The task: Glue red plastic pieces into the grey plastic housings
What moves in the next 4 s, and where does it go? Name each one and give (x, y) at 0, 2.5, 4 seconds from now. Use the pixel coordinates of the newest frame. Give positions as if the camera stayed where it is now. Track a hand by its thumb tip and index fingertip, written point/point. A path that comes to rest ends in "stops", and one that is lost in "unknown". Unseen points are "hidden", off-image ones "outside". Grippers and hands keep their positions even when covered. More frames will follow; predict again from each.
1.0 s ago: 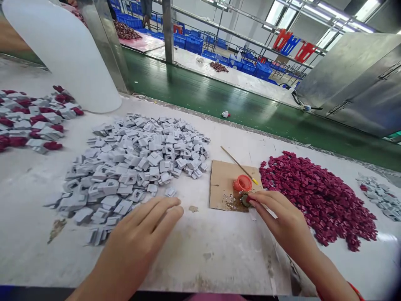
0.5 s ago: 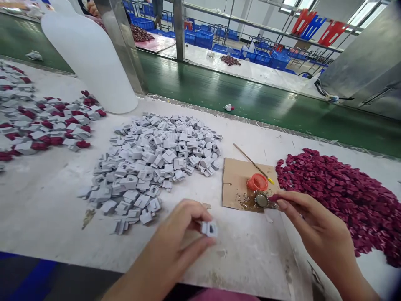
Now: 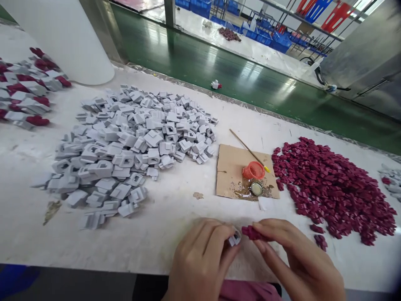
grey plastic housing: (234, 237) (263, 82) (263, 82)
red plastic piece: (250, 232) (267, 83) (267, 83)
left hand: (232, 240)/(236, 239) (205, 158)/(209, 163) (223, 253)/(218, 243)

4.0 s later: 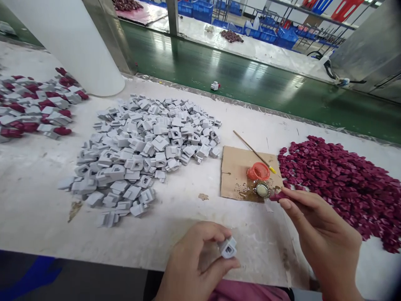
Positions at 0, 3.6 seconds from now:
grey plastic housing: (228, 247) (236, 86)
red plastic piece: (277, 196) (240, 83)
right hand: (283, 202)/(283, 193) (283, 195)/(272, 191)

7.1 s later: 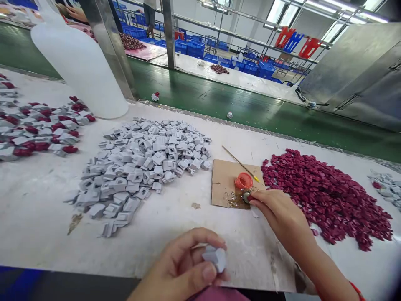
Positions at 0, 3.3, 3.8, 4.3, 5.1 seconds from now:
grey plastic housing: (214, 258) (236, 113) stops
red plastic piece: (250, 197) (239, 113) stops
grey plastic housing: hidden (109, 232) (205, 246) (224, 253) (230, 246)
red plastic piece: hidden hidden (265, 211) (253, 194) (252, 210)
left hand: (220, 266)/(224, 249) (107, 244)/(112, 236) (202, 250)/(205, 228) (236, 269)/(230, 242) (232, 253)/(230, 235)

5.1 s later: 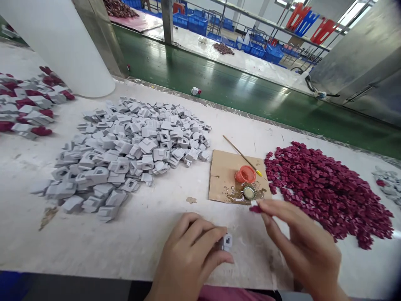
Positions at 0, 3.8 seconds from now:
grey plastic housing: (227, 242) (211, 90)
red plastic piece: (256, 209) (213, 95)
left hand: (229, 252)/(228, 234) (228, 277)/(228, 250)
right hand: (264, 219)/(258, 210) (263, 198)/(258, 193)

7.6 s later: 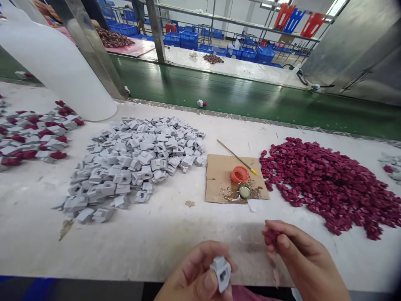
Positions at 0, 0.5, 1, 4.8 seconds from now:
grey plastic housing: hidden hidden (220, 257) (196, 96)
red plastic piece: (271, 238) (253, 205) (256, 192) (201, 99)
right hand: (276, 239)/(269, 227) (269, 209)/(266, 202) (271, 200)/(272, 189) unknown

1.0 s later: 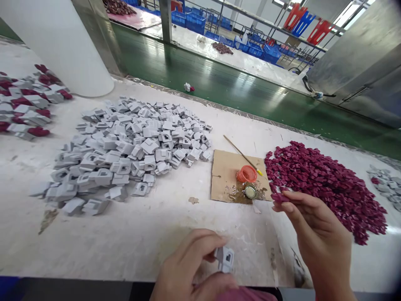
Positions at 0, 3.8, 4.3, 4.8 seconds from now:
grey plastic housing: (226, 259) (227, 80) stops
red plastic piece: (279, 197) (232, 84) stops
grey plastic housing: hidden (186, 276) (215, 256) (229, 247)
red plastic piece: hidden hidden (260, 195) (256, 211)
left hand: (235, 274)/(228, 246) (166, 266)/(190, 251) unknown

